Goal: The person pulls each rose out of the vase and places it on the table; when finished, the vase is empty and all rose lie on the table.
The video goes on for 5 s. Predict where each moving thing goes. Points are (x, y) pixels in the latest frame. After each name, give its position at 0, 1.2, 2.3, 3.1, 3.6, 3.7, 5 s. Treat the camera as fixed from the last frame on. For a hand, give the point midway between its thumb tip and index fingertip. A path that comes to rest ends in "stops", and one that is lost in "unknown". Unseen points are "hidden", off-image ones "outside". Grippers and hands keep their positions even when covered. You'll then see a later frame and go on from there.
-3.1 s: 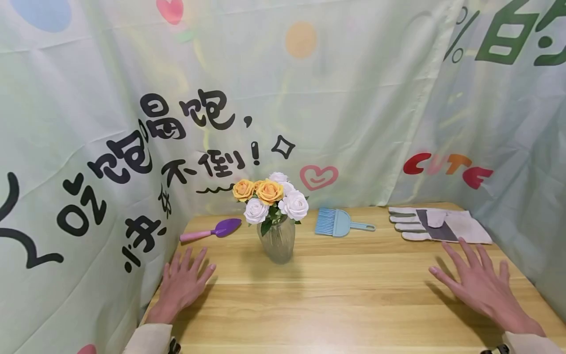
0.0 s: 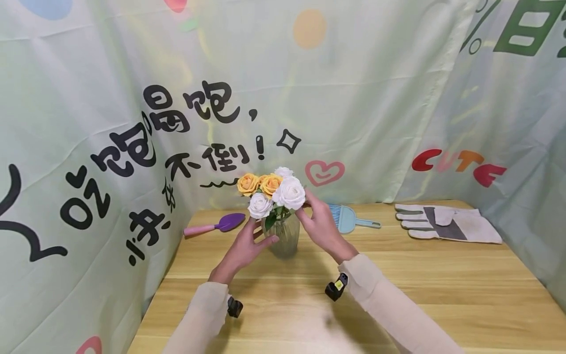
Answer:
white rose: (290, 195) (295, 201) (297, 184) (328, 148) (382, 101) (389, 100) (453, 227)
right hand: (298, 198) (294, 203) (292, 206) (303, 184) (347, 149) (359, 153) (473, 270)

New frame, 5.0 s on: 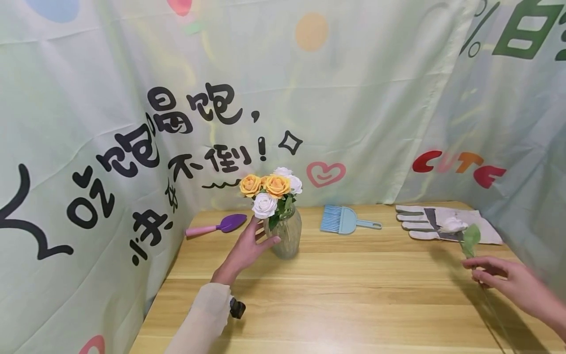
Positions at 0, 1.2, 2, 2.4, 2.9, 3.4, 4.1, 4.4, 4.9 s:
white rose: (453, 227) (455, 250) (460, 252) stops
right hand: (473, 270) (478, 298) (490, 282) (463, 231) (392, 198) (329, 198) (294, 202) (294, 199) (299, 194)

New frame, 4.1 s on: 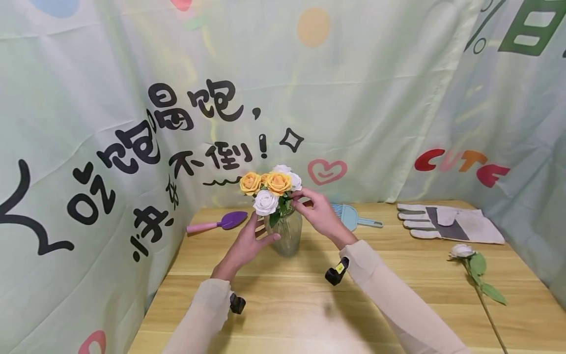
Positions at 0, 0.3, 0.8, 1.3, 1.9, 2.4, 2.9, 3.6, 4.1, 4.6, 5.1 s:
white rose: (294, 181) (296, 179) (296, 178) (297, 173) (298, 172) (304, 170) (299, 169) (300, 163) (317, 141) (387, 96) (449, 130)
right hand: (294, 200) (295, 197) (299, 192) (297, 192) (302, 189) (303, 183) (303, 190) (298, 188) (310, 168) (363, 130) (435, 167)

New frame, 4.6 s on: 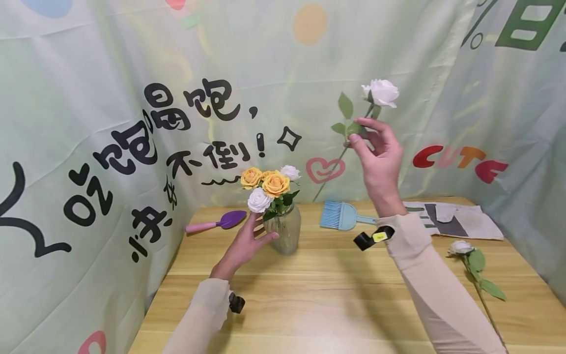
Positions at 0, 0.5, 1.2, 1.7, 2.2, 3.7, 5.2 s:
white rose: (382, 93) (446, 127) (424, 227) (423, 243) stops
right hand: (359, 128) (432, 164) (433, 255) (434, 267) (434, 268) (312, 194) (279, 199)

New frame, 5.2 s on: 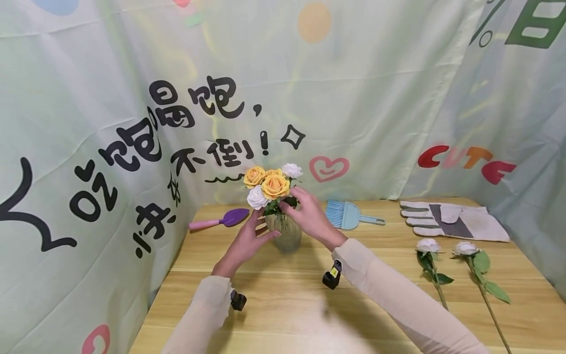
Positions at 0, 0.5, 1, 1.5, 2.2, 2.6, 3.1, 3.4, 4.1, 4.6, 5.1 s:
yellow rose: (275, 186) (284, 180) (288, 182) (295, 180) (298, 172) (299, 163) (300, 158) (315, 141) (379, 96) (393, 143) (394, 201)
right hand: (283, 198) (287, 191) (290, 191) (294, 188) (290, 196) (295, 189) (291, 192) (296, 179) (349, 141) (386, 186) (400, 237)

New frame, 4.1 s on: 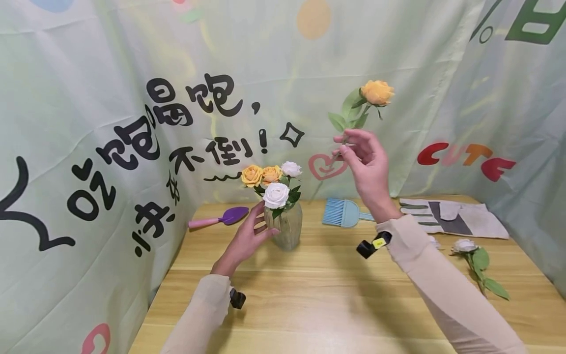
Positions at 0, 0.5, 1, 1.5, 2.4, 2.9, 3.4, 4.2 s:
yellow rose: (378, 93) (391, 140) (393, 199) (385, 227) (384, 234) stops
white rose: (276, 195) (276, 195) (276, 195) (276, 195) (276, 195) (276, 195) (276, 195) (261, 189)
right hand: (348, 139) (385, 184) (399, 235) (394, 259) (401, 248) (381, 204) (322, 195) (280, 207)

